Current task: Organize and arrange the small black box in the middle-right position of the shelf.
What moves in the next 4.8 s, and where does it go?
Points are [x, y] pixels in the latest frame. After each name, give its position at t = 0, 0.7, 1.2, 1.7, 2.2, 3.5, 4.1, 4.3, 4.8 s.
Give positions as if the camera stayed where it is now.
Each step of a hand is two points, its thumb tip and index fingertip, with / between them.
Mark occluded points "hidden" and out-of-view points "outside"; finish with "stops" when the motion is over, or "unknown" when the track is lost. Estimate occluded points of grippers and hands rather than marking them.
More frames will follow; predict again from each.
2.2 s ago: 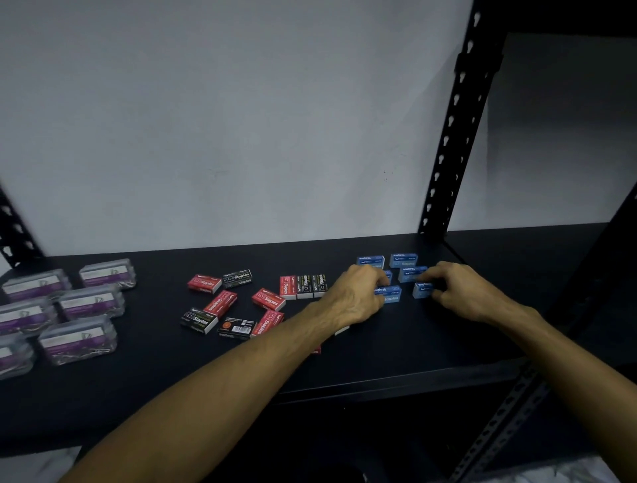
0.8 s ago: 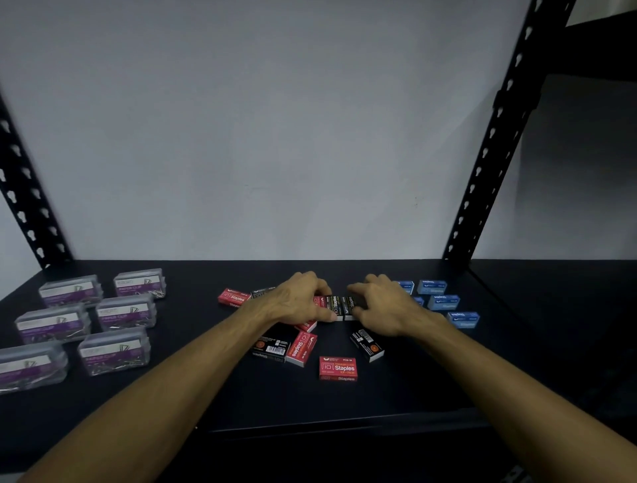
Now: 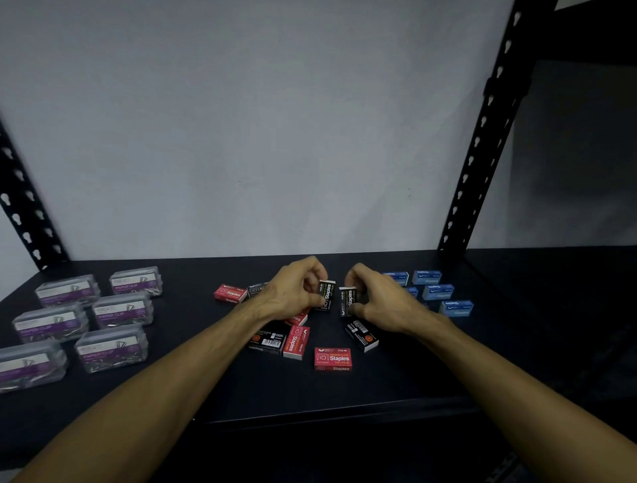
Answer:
small black staple box: [325, 295] [319, 302] [325, 274] [328, 278] [326, 278] stops
small black staple box: [347, 301] [351, 305] [354, 277] stops
left hand: [323, 301]/[325, 280] [316, 303]/[326, 294] [321, 275]/[329, 268] [324, 277]/[330, 274] [318, 280]/[329, 275] [316, 281]/[326, 276] [314, 272]/[316, 257] [298, 277]/[300, 266] [283, 322]/[285, 310]
right hand: [349, 307]/[349, 289] [358, 303]/[345, 291] [369, 276]/[351, 275] [362, 277]/[347, 275] [367, 274]/[352, 270] [355, 277]/[351, 275] [351, 269]/[348, 253] [350, 274]/[349, 266] [348, 321]/[353, 319]

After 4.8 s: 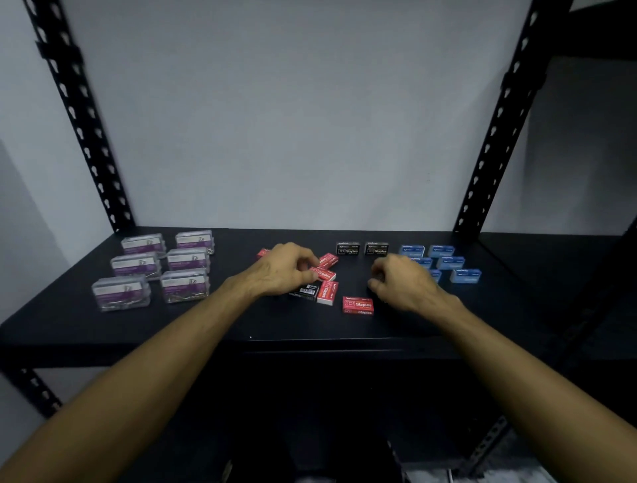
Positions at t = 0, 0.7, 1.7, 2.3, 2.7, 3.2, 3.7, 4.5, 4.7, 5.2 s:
small black staple box: [306, 291] [310, 285] [307, 282] [308, 281] [308, 281] [312, 265] [350, 255] stops
small black staple box: [376, 291] [366, 288] [371, 282] [367, 278] [373, 275] [374, 269] [377, 253] stops
left hand: [317, 274]/[319, 266] [309, 278]/[313, 277] [302, 281]/[309, 269] [307, 281]/[311, 272] [308, 281]/[312, 273] [310, 267]/[316, 263] [348, 255]/[350, 251] [349, 257]/[353, 254] [351, 258]/[354, 253] [325, 242]/[323, 237]
right hand: [371, 277]/[375, 277] [375, 285]/[369, 280] [375, 288]/[373, 276] [365, 278]/[366, 275] [373, 282]/[374, 280] [384, 271]/[373, 268] [390, 252]/[379, 253] [385, 255]/[376, 254] [383, 255]/[375, 255] [381, 250]/[376, 246]

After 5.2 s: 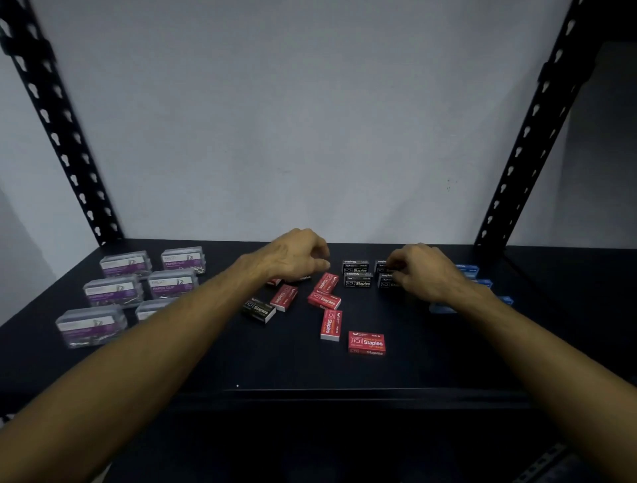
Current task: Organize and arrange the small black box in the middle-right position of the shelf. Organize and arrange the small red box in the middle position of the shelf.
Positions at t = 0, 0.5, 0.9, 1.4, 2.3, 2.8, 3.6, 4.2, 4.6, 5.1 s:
small black staple box: [259, 310] [259, 310] [259, 310] [256, 308] [255, 314] [333, 277] [365, 294] [361, 295] [361, 295] hidden
small black staple box: [297, 273] [297, 273] [297, 273] [292, 274] [298, 272] [386, 275] [397, 297] stops
left hand: [329, 263]/[327, 257] [275, 284]/[275, 279] [259, 312]/[267, 294] [257, 315]/[262, 298] [253, 317]/[260, 308] [328, 276]/[334, 273] [359, 293]/[364, 289] [338, 275]/[335, 263] [286, 269]/[285, 262] [261, 272]/[266, 262]
right hand: [394, 272]/[388, 266] [342, 270]/[338, 260] [302, 268]/[295, 258] [300, 273]/[294, 265] [310, 270]/[305, 269] [400, 273]/[390, 270] [409, 295]/[398, 296] [403, 287]/[397, 278] [370, 274]/[366, 269] [315, 280]/[303, 276]

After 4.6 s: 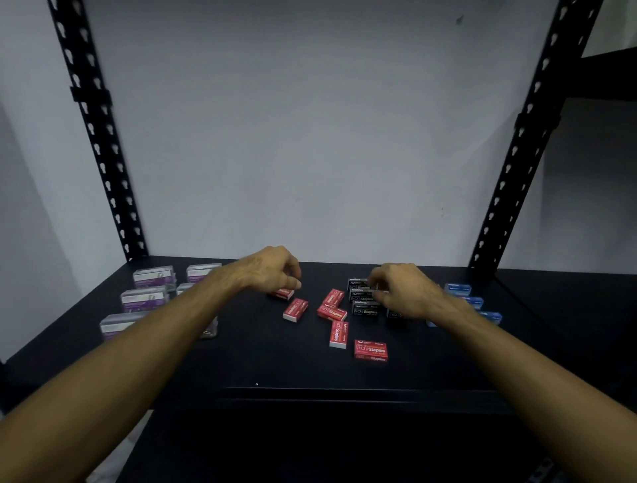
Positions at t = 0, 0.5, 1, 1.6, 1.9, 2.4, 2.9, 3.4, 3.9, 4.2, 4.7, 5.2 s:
small red staple box: [284, 293] [281, 291] [285, 292] [280, 293] [274, 295] [273, 296] [272, 296] [268, 298] [270, 298] [270, 288] [275, 281] [274, 281]
small red staple box: [296, 310] [296, 310] [293, 312] [298, 313] [300, 314] [300, 311] [298, 309] [299, 316] [299, 316] [300, 297] [302, 285] [300, 283]
left hand: [299, 283]/[298, 277] [276, 286]/[280, 277] [283, 292]/[285, 284] [277, 296]/[279, 290] [272, 298]/[275, 294] [270, 299]/[274, 295] [271, 298]/[273, 296] [262, 302]/[270, 297] [271, 300]/[274, 295] [269, 291]/[274, 285] [270, 282]/[277, 276] [272, 283]/[277, 279]
right hand: [374, 289]/[370, 285] [325, 294]/[314, 291] [306, 308]/[286, 298] [299, 319]/[301, 305] [300, 328]/[304, 307] [309, 312]/[288, 296] [302, 318]/[298, 310] [309, 316]/[296, 297] [302, 316]/[297, 313] [306, 297]/[299, 296] [311, 284]/[304, 284] [309, 282]/[302, 282]

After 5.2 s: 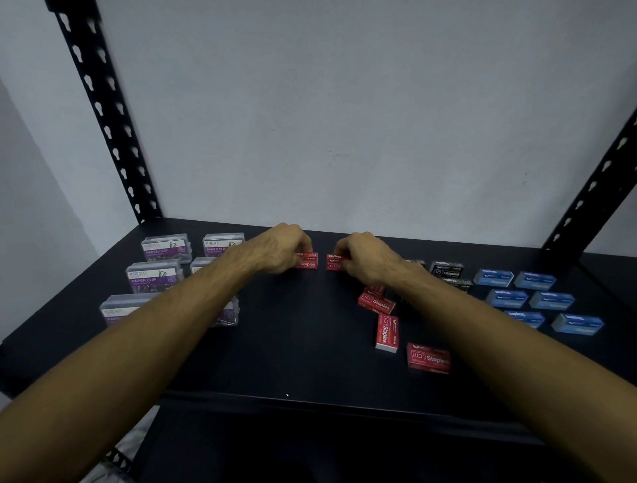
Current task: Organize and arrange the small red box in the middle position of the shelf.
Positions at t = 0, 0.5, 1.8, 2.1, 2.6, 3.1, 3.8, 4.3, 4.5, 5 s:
small red staple box: [376, 303] [376, 303] [375, 301] [376, 303] [377, 303] [370, 306] [341, 302] [322, 300] [320, 301] [309, 298]
small red staple box: [375, 290] [375, 290] [379, 282] [377, 283] [377, 285] [374, 285] [373, 287] [364, 291] [357, 293] [350, 296]
left hand: [302, 259]/[309, 255] [305, 262]/[312, 242] [368, 295]/[373, 287] [372, 297]/[375, 288] [371, 297]/[372, 287] [368, 309]/[360, 296] [335, 311]/[341, 296] [322, 304]/[320, 300] [322, 303]/[324, 295] [306, 299]/[307, 294]
right hand: [347, 261]/[338, 259] [359, 254]/[354, 239] [390, 269]/[374, 263] [382, 280]/[365, 270] [380, 283]/[369, 268] [375, 285]/[376, 268] [373, 287]/[372, 274] [362, 290]/[363, 283] [357, 293]/[356, 286] [352, 299]/[355, 294]

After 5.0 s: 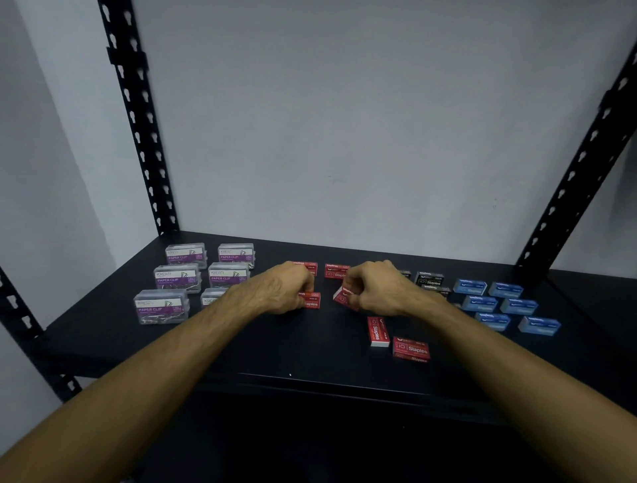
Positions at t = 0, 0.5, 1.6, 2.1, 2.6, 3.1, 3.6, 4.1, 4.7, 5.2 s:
small red staple box: [310, 300] [306, 288] hidden [308, 286] stops
small red staple box: [378, 332] [378, 332] [378, 332] [378, 332] [374, 331] [366, 334] [362, 334] [315, 306] [304, 304] [305, 302]
small red staple box: [411, 350] [411, 350] [411, 350] [411, 350] [410, 348] [414, 349] [412, 349] [378, 325] [344, 308] [342, 306]
left hand: [307, 299]/[308, 295] [304, 287]/[304, 283] [327, 282]/[328, 269] [373, 330]/[386, 299] [379, 334]/[381, 322] [365, 342]/[370, 325] [365, 338]/[368, 328] [317, 310]/[318, 305] [304, 303]/[304, 301] [303, 302]/[305, 298]
right hand: [347, 299]/[349, 294] [342, 289]/[340, 289] [368, 278]/[364, 266] [411, 336]/[402, 323] [414, 354]/[406, 331] [417, 357]/[412, 342] [411, 357]/[409, 351] [381, 331]/[377, 328] [344, 311]/[343, 309] [342, 309]/[341, 306]

